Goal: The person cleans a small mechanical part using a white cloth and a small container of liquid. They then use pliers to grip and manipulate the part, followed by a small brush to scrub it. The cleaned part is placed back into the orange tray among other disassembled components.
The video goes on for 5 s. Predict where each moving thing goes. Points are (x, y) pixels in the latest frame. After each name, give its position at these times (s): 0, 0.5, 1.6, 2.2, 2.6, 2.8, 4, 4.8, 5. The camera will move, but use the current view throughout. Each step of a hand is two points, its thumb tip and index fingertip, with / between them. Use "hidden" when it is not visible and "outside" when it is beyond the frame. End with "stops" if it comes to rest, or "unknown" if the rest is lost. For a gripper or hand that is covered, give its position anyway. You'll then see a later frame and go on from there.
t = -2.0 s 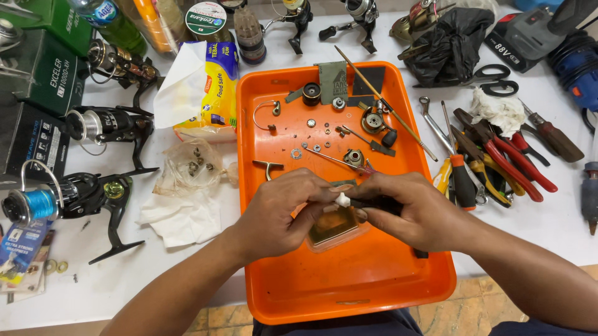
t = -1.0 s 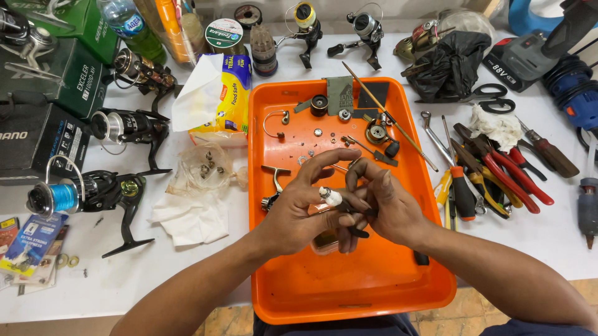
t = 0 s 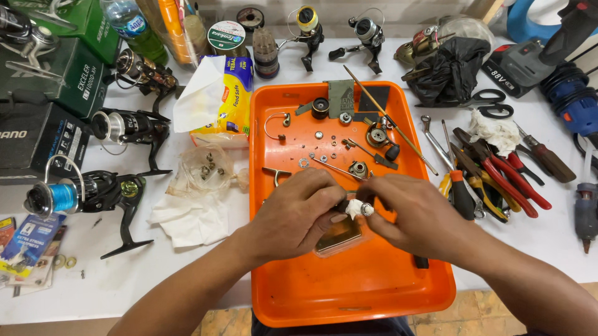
small metal part wrapped in white tissue: (358, 208) (363, 219) (339, 221) (341, 228) (340, 231) (340, 230) (342, 212) stops
black-handled pliers: (338, 205) (345, 217) (320, 220) (325, 227) (323, 230) (322, 230) (326, 212) stops
left hand: (343, 216)/(347, 199) (342, 220)/(341, 211) (320, 226)/(326, 223) (323, 235)/(312, 229) (321, 237)/(311, 235) (323, 238)/(314, 237) (328, 215)/(322, 213) stops
right hand: (366, 211)/(361, 200) (369, 225)/(381, 220) (346, 226)/(356, 222) (347, 234)/(364, 233) (343, 234)/(364, 232) (347, 234)/(365, 233) (344, 216)/(354, 215) (344, 216)/(340, 210) (342, 216)/(341, 210)

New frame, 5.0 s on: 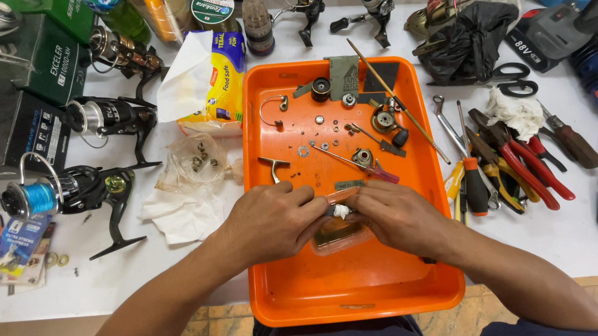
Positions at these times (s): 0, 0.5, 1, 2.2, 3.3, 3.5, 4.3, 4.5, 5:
left hand: (326, 217)/(320, 209) (329, 222)/(322, 213) (328, 222)/(324, 211) (329, 220)/(319, 215) (333, 224)/(315, 218) (329, 225)/(316, 218) (324, 226)/(323, 218) (327, 227)/(311, 224) (326, 227)/(311, 222)
right hand: (344, 214)/(343, 207) (351, 217)/(352, 213) (350, 217)/(347, 212) (347, 219)/(347, 203) (355, 220)/(352, 218) (355, 210)/(355, 211) (354, 213)/(353, 212) (352, 223)/(367, 234) (355, 219)/(356, 223)

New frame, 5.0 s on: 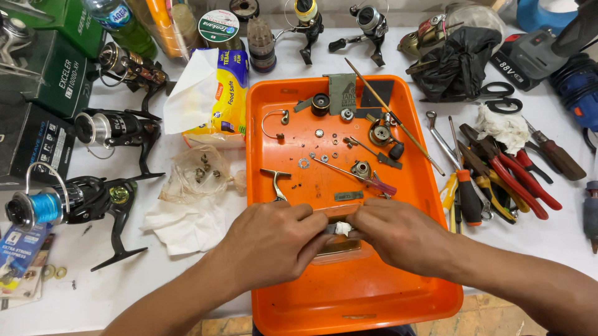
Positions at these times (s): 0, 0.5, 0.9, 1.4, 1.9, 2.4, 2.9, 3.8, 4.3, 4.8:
right hand: (355, 228)/(356, 232) (355, 231)/(354, 230) (350, 240)/(351, 220) (349, 232)/(355, 226) (352, 231)/(361, 233) (350, 231)/(360, 233) (347, 232)/(353, 233) (355, 236)/(365, 235) (352, 237)/(372, 242) (354, 234)/(371, 241)

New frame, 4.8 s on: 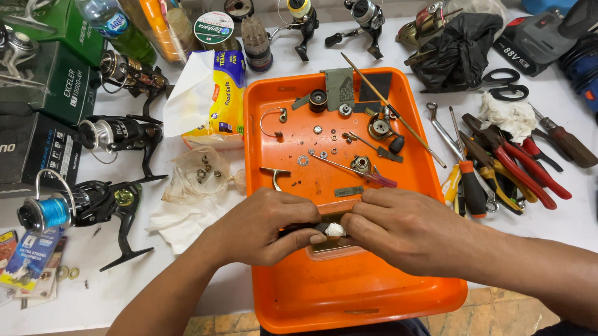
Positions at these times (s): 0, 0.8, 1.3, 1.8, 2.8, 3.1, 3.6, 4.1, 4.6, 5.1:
small metal part wrapped in white tissue: (335, 230) (332, 216) (336, 220) (335, 220) (333, 217) (332, 221) (334, 223) (336, 223) (331, 223) (330, 221)
left hand: (320, 236)/(309, 237) (316, 219)/(317, 215) (320, 227)/(313, 224) (317, 227)/(313, 224) (318, 226)/(303, 222) (319, 230)/(305, 224) (318, 230)/(304, 226) (320, 230)/(306, 226) (318, 230)/(305, 232) (314, 228)/(307, 229)
right hand: (348, 230)/(367, 237) (342, 217)/(346, 216) (345, 220)/(357, 229) (342, 221)/(353, 236) (342, 222)/(342, 222) (341, 225)/(325, 217) (344, 224)/(354, 228) (344, 224)/(331, 218) (342, 223)/(337, 217) (349, 216)/(350, 220)

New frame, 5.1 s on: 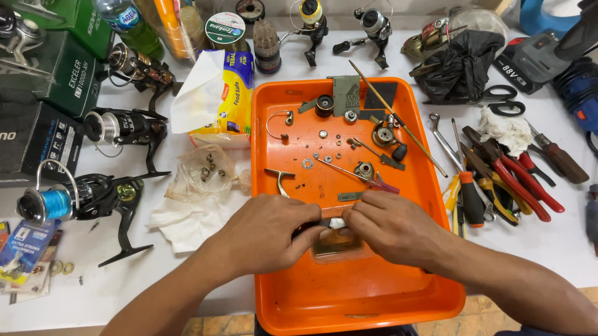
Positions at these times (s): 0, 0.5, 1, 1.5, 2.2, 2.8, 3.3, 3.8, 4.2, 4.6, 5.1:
small metal part wrapped in white tissue: (337, 223) (339, 225) (340, 222) (340, 223) (337, 229) (343, 228) (346, 224) (344, 240) (344, 239) (341, 232) (342, 237)
black-handled pliers: (319, 223) (326, 225) (326, 223) (324, 224) (317, 227) (330, 229) (328, 223) (323, 233) stops
left hand: (322, 229)/(313, 230) (326, 233)/(316, 225) (325, 233)/(315, 226) (325, 233)/(318, 224) (322, 236)/(310, 242) (331, 235)/(317, 229) (331, 229)/(325, 226) (331, 238)/(339, 243) (331, 237)/(335, 244) stops
right hand: (355, 218)/(356, 223) (350, 223)/(345, 233) (346, 225)/(361, 233) (348, 227)/(359, 229) (347, 231)/(354, 227) (351, 231)/(359, 238) (349, 229)/(357, 229) (355, 245)/(351, 229) (346, 248)/(348, 235) stops

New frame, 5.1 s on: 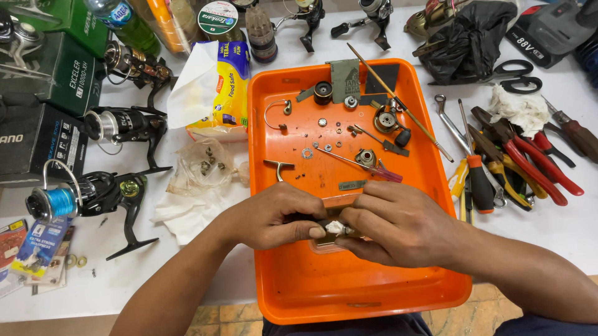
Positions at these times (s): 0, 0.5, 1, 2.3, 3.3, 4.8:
small metal part wrapped in white tissue: (335, 228) (336, 229) (330, 205) (342, 206) (351, 227) (345, 203)
black-handled pliers: (314, 222) (314, 223) (314, 206) (327, 208) (323, 224) (330, 206)
left hand: (322, 226)/(326, 234) (323, 227)/(329, 235) (317, 211)/(309, 213) (324, 216)/(318, 213) (337, 226)/(335, 240) (334, 213)/(325, 217)
right hand: (334, 238)/(342, 223) (341, 232)/(340, 220) (338, 207)/(335, 198) (351, 206)/(357, 212) (357, 226)/(365, 221) (352, 200)/(367, 212)

